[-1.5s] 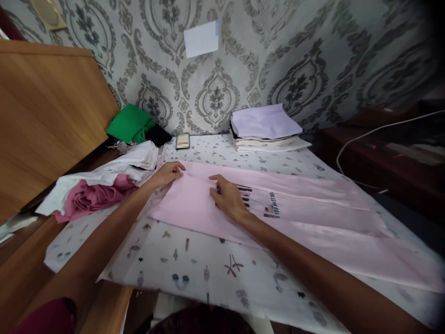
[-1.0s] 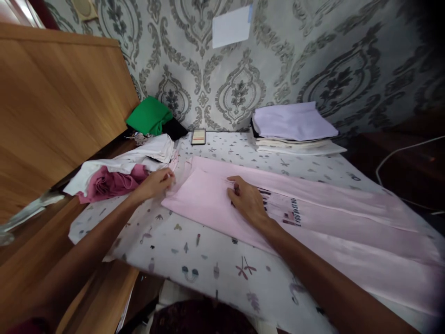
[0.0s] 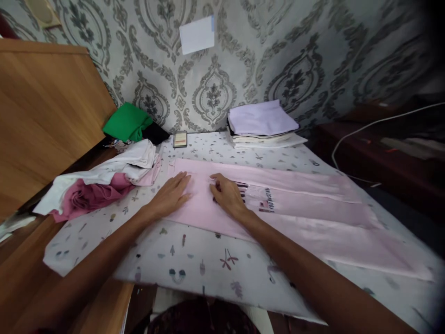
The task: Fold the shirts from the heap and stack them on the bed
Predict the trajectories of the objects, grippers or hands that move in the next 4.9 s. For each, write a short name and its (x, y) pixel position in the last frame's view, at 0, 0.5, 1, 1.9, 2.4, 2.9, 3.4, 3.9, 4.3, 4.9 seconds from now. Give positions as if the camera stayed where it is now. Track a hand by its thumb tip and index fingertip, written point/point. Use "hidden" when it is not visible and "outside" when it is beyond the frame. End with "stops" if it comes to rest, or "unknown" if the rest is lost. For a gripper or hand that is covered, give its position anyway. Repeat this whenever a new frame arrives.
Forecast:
light pink printed T-shirt: (264, 202) (254, 205) (244, 202) (235, 204) (261, 205) (235, 198) (228, 197) (225, 199) stops
left hand: (189, 193)/(190, 179) (205, 200)/(207, 181) (218, 207)/(220, 187) (345, 180)/(344, 178) (308, 156)/(310, 152) (241, 164)/(239, 161) (226, 168)/(229, 166) (241, 182)/(238, 168) (272, 190)/(271, 174) (263, 169)/(271, 166)
right hand: (212, 184)/(209, 178) (255, 204)/(247, 194) (370, 243)/(357, 221) (403, 261)/(411, 267) (374, 242)/(375, 248) (241, 224)/(237, 227) (223, 223)/(220, 224) (201, 244)/(204, 213) (235, 240)/(231, 216) (283, 234)/(288, 228)

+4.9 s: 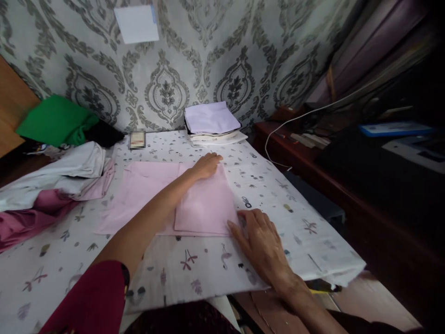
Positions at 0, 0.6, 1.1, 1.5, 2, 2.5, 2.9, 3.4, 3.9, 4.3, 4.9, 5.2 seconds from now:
light pink printed T-shirt: (182, 199) (147, 195) (139, 195) (140, 195) (143, 203) (143, 201) (143, 198) (135, 199) (157, 193) (177, 172) (212, 112) (213, 114)
left hand: (216, 165)/(223, 161) (170, 142)/(174, 138) (135, 160)/(137, 158) (128, 167)/(135, 161) (145, 176)/(147, 168) (143, 173)/(141, 164) (144, 171)/(143, 164) (149, 170)/(148, 167) (141, 175)/(137, 176) (152, 161)/(154, 152) (195, 111)/(191, 105) (207, 115)/(201, 107)
right hand: (231, 222)/(235, 216) (169, 213)/(173, 220) (108, 220)/(106, 220) (96, 224)/(99, 224) (149, 178)/(150, 173) (151, 181)/(156, 169) (136, 272)/(126, 264) (161, 221)/(165, 223) (185, 191)/(184, 190) (210, 170)/(205, 167) (236, 110)/(234, 108) (211, 113)/(213, 106)

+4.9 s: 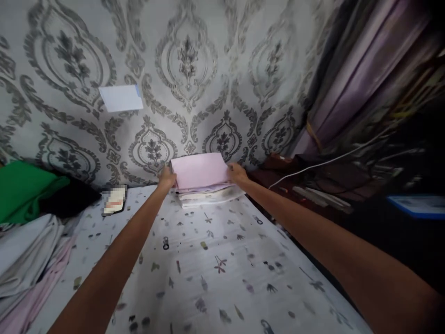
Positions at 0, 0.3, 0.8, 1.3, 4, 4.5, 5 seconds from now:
white satin shirt: (24, 249) (24, 249) (24, 249) (15, 253) (174, 257) (168, 264) outside
left hand: (182, 169)/(177, 162) (195, 173)/(189, 162) (179, 212)/(176, 193) outside (59, 245)/(60, 250) outside outside
right hand: (227, 167)/(224, 163) (200, 169)/(201, 161) (197, 173)/(200, 167) (164, 274)/(158, 271) (232, 211)/(236, 208) outside unknown

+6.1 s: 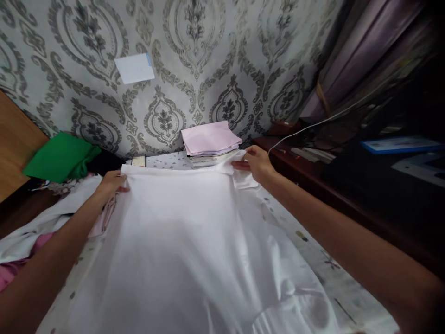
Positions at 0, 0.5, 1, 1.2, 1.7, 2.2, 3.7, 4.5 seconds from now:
white satin shirt: (191, 246) (194, 235) (199, 235) (196, 232) (193, 234) (192, 235) (183, 233) (192, 247)
left hand: (128, 177)/(129, 175) (133, 181)/(130, 176) (201, 197)/(203, 189) (191, 197)/(193, 188) (221, 210)/(223, 200) (237, 181)/(241, 178) (313, 324)/(313, 288) (123, 313)/(139, 299)
right hand: (239, 155)/(244, 153) (238, 165)/(232, 162) unknown

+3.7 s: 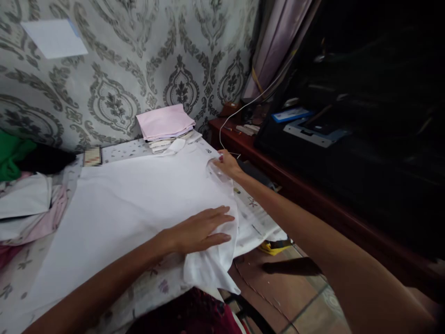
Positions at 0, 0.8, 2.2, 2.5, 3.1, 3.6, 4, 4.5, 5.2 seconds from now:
white satin shirt: (143, 209) (146, 215) (150, 216) (154, 214) (164, 216) (162, 217) (153, 221) stops
left hand: (228, 238)/(234, 219) (85, 286)/(103, 272) (76, 247)/(71, 230) (97, 189)/(96, 180) (101, 168)/(105, 168) (95, 170)/(100, 168) (77, 184)/(87, 184) (76, 206)/(84, 207) (114, 188)/(116, 178)
right hand: (214, 163)/(217, 155) (209, 287)/(210, 276) (176, 196)/(167, 193) (186, 150)/(181, 148) (179, 145)/(177, 146) (180, 141)/(179, 142) (193, 152)/(190, 154) (200, 157)/(197, 160) (199, 157)/(196, 155)

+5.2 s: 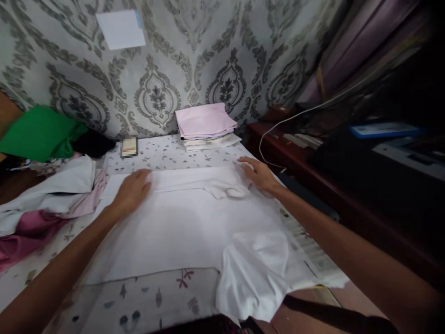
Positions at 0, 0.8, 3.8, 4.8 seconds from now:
white satin shirt: (184, 225) (188, 225) (184, 205) (191, 202)
left hand: (149, 181)/(151, 172) (194, 196)/(202, 201) (110, 206)/(110, 204) (218, 176)/(216, 177)
right hand: (241, 164)/(235, 161) (242, 171)/(238, 179) (274, 216)/(269, 208) (280, 216)/(276, 200)

